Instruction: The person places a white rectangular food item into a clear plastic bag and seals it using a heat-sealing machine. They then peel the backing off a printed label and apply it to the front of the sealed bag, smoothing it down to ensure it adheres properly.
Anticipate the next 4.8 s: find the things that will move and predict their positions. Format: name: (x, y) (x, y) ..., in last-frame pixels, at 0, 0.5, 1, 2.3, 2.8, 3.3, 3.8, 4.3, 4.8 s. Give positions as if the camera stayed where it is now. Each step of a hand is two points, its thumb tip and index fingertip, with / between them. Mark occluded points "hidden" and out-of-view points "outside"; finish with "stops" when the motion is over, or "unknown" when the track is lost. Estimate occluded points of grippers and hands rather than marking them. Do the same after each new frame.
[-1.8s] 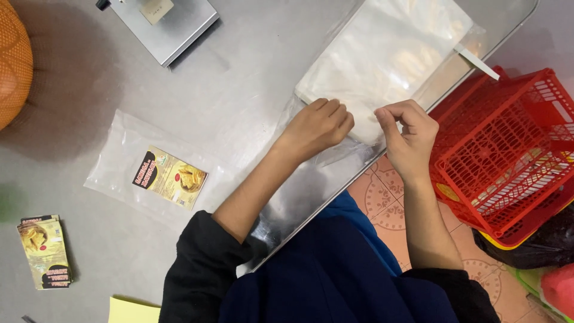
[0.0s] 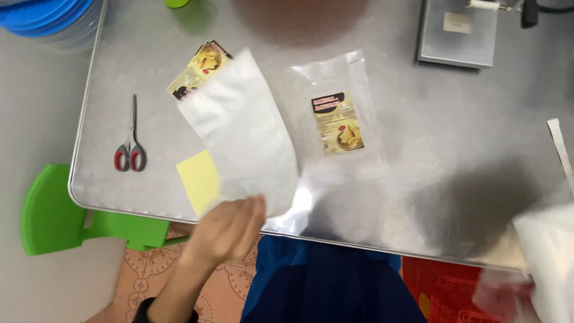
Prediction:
wrapped pack of plastic bags: hidden (519, 190) (327, 164) (120, 132) stops
thin stack of clear plastic bags: (244, 135) (265, 167) (264, 168) (264, 168) (264, 168) (264, 168) (264, 168) (264, 168) (264, 160)
yellow backing sheet: (199, 181) (199, 181) (199, 181) (198, 188) (105, 133) stops
long yellow and white paper strip: (562, 154) hidden hidden hidden hidden (565, 202) (558, 250) outside (206, 125)
left hand: (260, 206)/(261, 202) (281, 229)/(281, 217) (260, 215)/(254, 163) (199, 196)/(192, 179) (119, 139)/(84, 121) (189, 125)/(186, 114) (286, 120)/(291, 116) (260, 125)/(265, 123) (220, 139)/(234, 146)

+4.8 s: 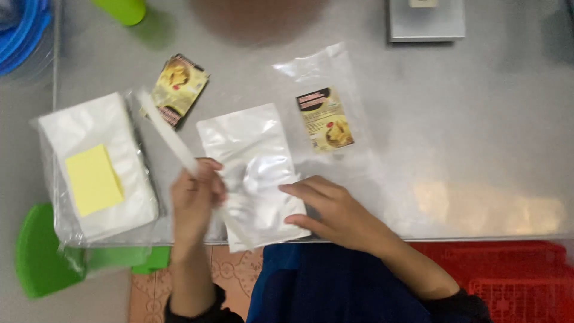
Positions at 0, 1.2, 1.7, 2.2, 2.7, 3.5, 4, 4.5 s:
thin stack of clear plastic bags: (253, 175) (254, 182) (250, 178) (289, 173) (291, 159) stops
long yellow and white paper strip: (184, 154) (97, 170) stops
printed samosa label: hidden (175, 95) (169, 93) (238, 118) (330, 139) (375, 128) (328, 152) (332, 152)
left hand: (203, 163)/(218, 167) (182, 133)/(174, 120) (173, 121)/(164, 123) (206, 151)/(211, 151) (289, 159)/(299, 153) (352, 174)/(351, 167) (368, 194)/(367, 182) (372, 196)/(373, 187)
right hand: (288, 217)/(282, 189) (255, 230)/(239, 204) (227, 250)/(210, 229) (267, 224)/(257, 184) (362, 158)/(357, 148) (355, 173)/(354, 163) (369, 181)/(371, 177) (371, 188)/(374, 183)

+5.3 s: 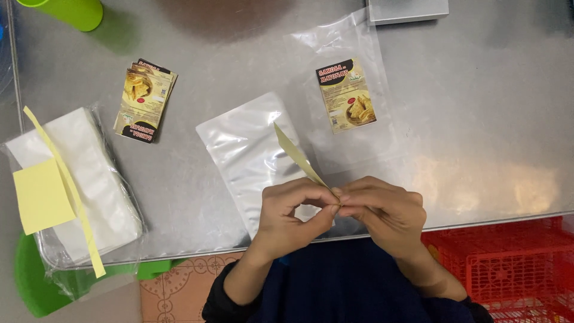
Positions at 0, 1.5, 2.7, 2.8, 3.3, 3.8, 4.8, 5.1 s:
thin stack of clear plastic bags: (263, 166) (263, 171) (246, 167) (253, 163) (259, 159) stops
printed samosa label: (300, 158) (338, 162) (375, 108) (378, 113) (336, 156) (254, 179) (254, 167) (255, 167)
left hand: (340, 205)/(339, 202) (223, 182)/(236, 192) (236, 236)/(238, 223) (257, 230)/(258, 216) (324, 233)/(325, 239) (253, 205)/(257, 198) (249, 200)/(247, 194) (249, 200)/(247, 194)
right hand: (336, 207)/(336, 201) (397, 178)/(403, 173) (429, 151)/(436, 145) (424, 149)/(432, 141) (381, 143)/(397, 141) (261, 145)/(246, 137) (256, 134)/(241, 130) (256, 134)/(242, 131)

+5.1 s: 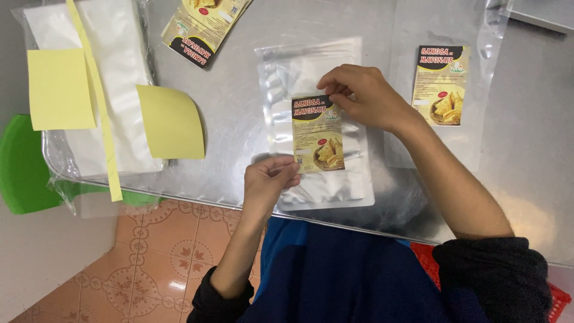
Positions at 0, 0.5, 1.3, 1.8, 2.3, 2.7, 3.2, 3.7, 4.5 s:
printed samosa label: (317, 134) (317, 135) (321, 137) (320, 137) (320, 136) (312, 136) (319, 148) (477, 105) (487, 121)
clear plastic bag: (316, 124) (316, 124) (316, 124) (316, 124) (316, 124) (311, 125) (316, 138) (479, 100) (491, 116)
printed samosa label: hidden hidden hidden hidden hidden hidden hidden (206, 15) (351, 120)
left hand: (298, 166)/(295, 159) (300, 167)/(295, 163) (325, 161)/(318, 108) (291, 120)/(294, 92) (299, 168)/(285, 91) (271, 74)/(260, 68) (252, 104)/(254, 100) (227, 36)/(212, 24) (321, 142)/(330, 137)
right hand: (334, 97)/(322, 89) (332, 100)/(321, 91) (326, 172)/(318, 118) (328, 177)/(326, 99) (337, 191)/(328, 102) (290, 180)/(280, 128) (345, 120)/(380, 73) (504, 93)/(506, 99) (472, 171)/(422, 129)

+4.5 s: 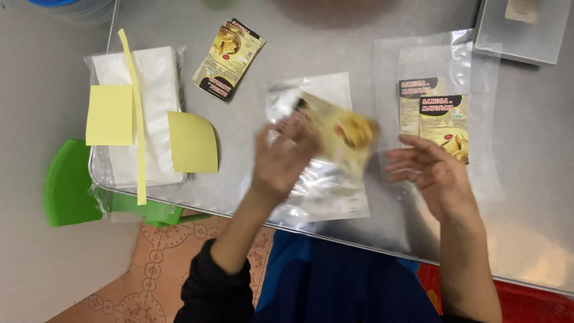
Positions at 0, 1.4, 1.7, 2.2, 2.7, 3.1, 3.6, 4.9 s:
printed samosa label: (334, 128) (355, 174) (355, 177) (358, 185) (359, 189) (359, 192) (360, 196) (433, 156)
left hand: (310, 148)/(315, 142) (354, 212)/(352, 200) (355, 217)/(353, 200) (357, 225)/(354, 210) (356, 221)/(356, 212) (359, 223)/(357, 214) (358, 229)/(358, 220) (89, 150)/(91, 149)
right hand: (438, 169)/(401, 140) (357, 208)/(355, 203) (361, 212)/(359, 206) (362, 221)/(363, 214) (363, 223)/(366, 214) (365, 224)/(366, 218) (367, 228)/(368, 222) (470, 175)/(465, 189)

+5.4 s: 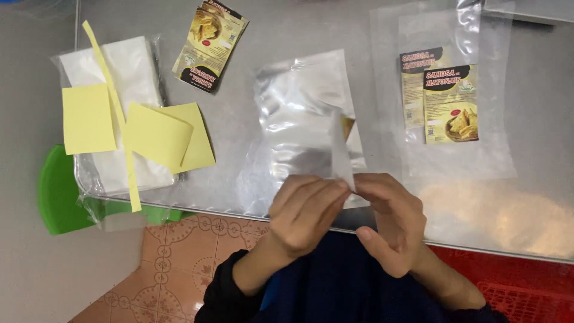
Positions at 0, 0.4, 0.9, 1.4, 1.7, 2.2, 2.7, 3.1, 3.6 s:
printed samosa label: (342, 151) (309, 142) (309, 138) (309, 137) (309, 138) (307, 136) (315, 138) (312, 140) (319, 137)
left hand: (345, 190)/(343, 186) (276, 141)/(268, 134) (284, 128)/(281, 123) (283, 127)/(281, 124) (281, 128)/(280, 125) (285, 122)/(258, 103) (320, 178)/(305, 113) (333, 143)/(328, 111) (294, 127)/(264, 104)
right hand: (364, 228)/(358, 185) (341, 169)/(345, 151) (337, 168)/(339, 164) (336, 166)/(337, 163) (336, 166)/(337, 164) (335, 161)/(347, 158) (328, 180)/(316, 105) (337, 155)/(342, 88) (347, 180)/(351, 158)

